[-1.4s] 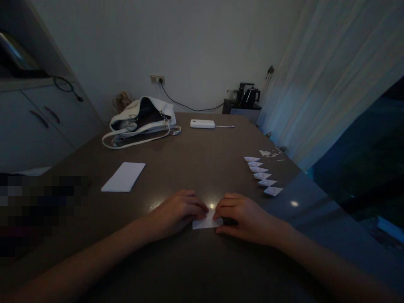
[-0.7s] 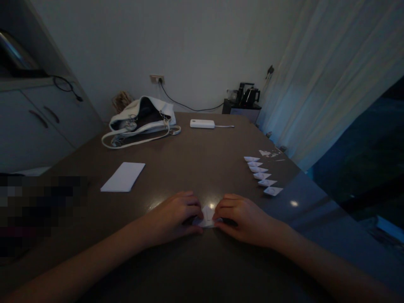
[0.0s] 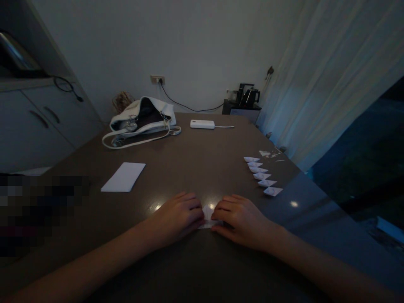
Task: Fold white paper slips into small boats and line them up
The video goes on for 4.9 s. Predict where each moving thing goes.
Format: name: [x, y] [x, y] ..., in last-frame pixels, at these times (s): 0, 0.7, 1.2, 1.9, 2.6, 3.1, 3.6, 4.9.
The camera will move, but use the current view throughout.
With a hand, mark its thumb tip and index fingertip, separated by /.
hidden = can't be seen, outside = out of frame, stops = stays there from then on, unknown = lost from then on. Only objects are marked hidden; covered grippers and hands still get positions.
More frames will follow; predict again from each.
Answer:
left hand: [204, 220]/[200, 221] [201, 216]/[202, 219] [201, 215]/[202, 216] [194, 221]/[201, 224] [181, 221]/[190, 227] [190, 221]/[192, 223] [202, 220]/[201, 213] [205, 218]/[202, 220]
right hand: [214, 226]/[214, 223] [214, 217]/[212, 218] [215, 216]/[212, 213] [223, 219]/[210, 223] [232, 217]/[223, 223] [232, 219]/[223, 223] [226, 219]/[221, 219] [212, 217]/[217, 220]

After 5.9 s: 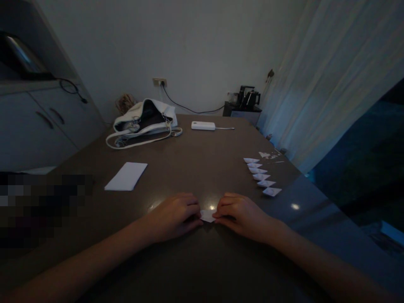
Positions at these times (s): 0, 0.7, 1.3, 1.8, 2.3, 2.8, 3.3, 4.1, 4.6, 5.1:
folded white paper slip: [208, 216] [208, 210] stops
left hand: [199, 220]/[198, 220] [200, 211]/[199, 214] [199, 210]/[202, 209] [199, 215]/[202, 214] [202, 213]/[201, 215] [201, 219]/[200, 221] [193, 217]/[194, 222] [198, 219]/[199, 218] [192, 215]/[198, 220] [186, 215]/[193, 219]
right hand: [217, 220]/[215, 221] [216, 213]/[217, 209] [217, 212]/[215, 210] [216, 213]/[214, 213] [216, 214]/[213, 214] [209, 214]/[214, 214] [223, 214]/[220, 209] [223, 213]/[216, 210] [221, 213]/[213, 216] [222, 211]/[216, 212]

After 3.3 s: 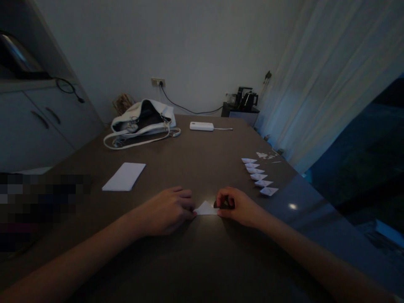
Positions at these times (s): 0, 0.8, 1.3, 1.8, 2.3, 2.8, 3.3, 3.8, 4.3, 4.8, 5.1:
folded white paper slip: [206, 210] [207, 209] [205, 209] [206, 209] [204, 207] [203, 211] [205, 221] stops
left hand: [191, 216]/[192, 222] [196, 218]/[197, 218] [190, 214]/[196, 220] [184, 214]/[191, 219] [192, 213]/[196, 211] [198, 206]/[198, 207] [205, 208]/[202, 211] stops
right hand: [220, 213]/[218, 208] [220, 213]/[214, 210] [219, 213]/[211, 215] [220, 210]/[213, 212] [211, 212]/[208, 211] [209, 214]/[205, 212] [208, 223]/[206, 221] stops

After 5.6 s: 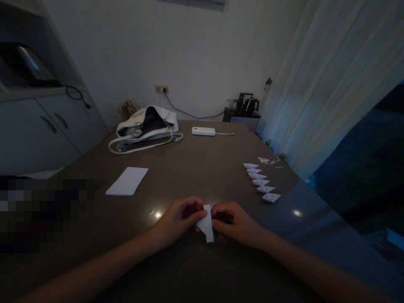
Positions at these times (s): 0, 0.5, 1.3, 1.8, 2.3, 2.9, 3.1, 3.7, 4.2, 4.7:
folded white paper slip: [206, 223] [210, 212] [215, 222] [208, 207] [209, 210] [209, 217] [210, 217] [214, 218] [211, 219] [209, 220]
left hand: [209, 213]/[207, 213] [206, 220]/[208, 207] [211, 226]/[212, 219] [206, 209]/[204, 209] [212, 218]/[205, 217] [204, 217]/[207, 214] [206, 217]/[206, 218] [208, 222]/[211, 224] [209, 213]/[209, 214] [208, 211]/[206, 218]
right hand: [208, 224]/[209, 227] [208, 211]/[210, 214] [211, 223]/[210, 214] [217, 206]/[214, 207] [212, 211]/[209, 210] [210, 215]/[211, 217] [209, 216]/[212, 217] [213, 223]/[215, 219] [210, 218]/[214, 216] [211, 212]/[212, 216]

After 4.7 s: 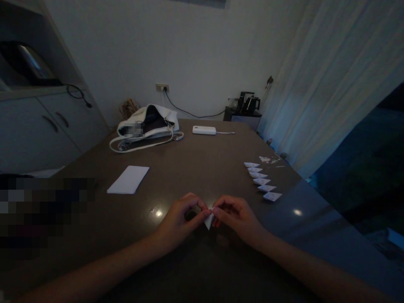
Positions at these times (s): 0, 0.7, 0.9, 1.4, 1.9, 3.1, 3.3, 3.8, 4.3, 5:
folded white paper slip: [210, 219] [213, 208] [208, 207] [206, 214] [207, 218] [207, 222] [208, 223] [207, 224] [208, 220] [209, 226]
left hand: [208, 210]/[207, 216] [212, 222]/[211, 215] [207, 211]/[205, 210] [203, 211]/[204, 215] [207, 211]/[205, 217] [211, 215]/[202, 223] [212, 216]/[202, 225] [208, 218]/[203, 223] [211, 219]/[204, 218] [213, 230]/[203, 220]
right hand: [212, 211]/[212, 215] [221, 198]/[221, 201] [217, 203]/[216, 205] [208, 227]/[210, 225] [210, 219]/[207, 215] [210, 218]/[211, 220] [210, 219]/[211, 221] [209, 221]/[210, 222] [209, 216]/[209, 214] [204, 223]/[207, 227]

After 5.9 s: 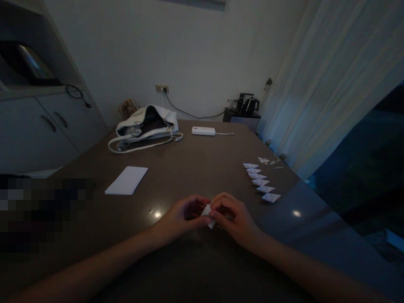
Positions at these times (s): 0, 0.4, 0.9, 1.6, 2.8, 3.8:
left hand: [211, 221]/[211, 206] [209, 215]/[210, 205] [207, 213]/[206, 206] [205, 206]/[202, 209] [209, 209]/[205, 211] [203, 203]/[200, 208]
right hand: [210, 213]/[211, 217] [207, 213]/[210, 210] [207, 212]/[210, 220] [205, 220]/[209, 227] [202, 225]/[207, 231] [206, 218]/[208, 234]

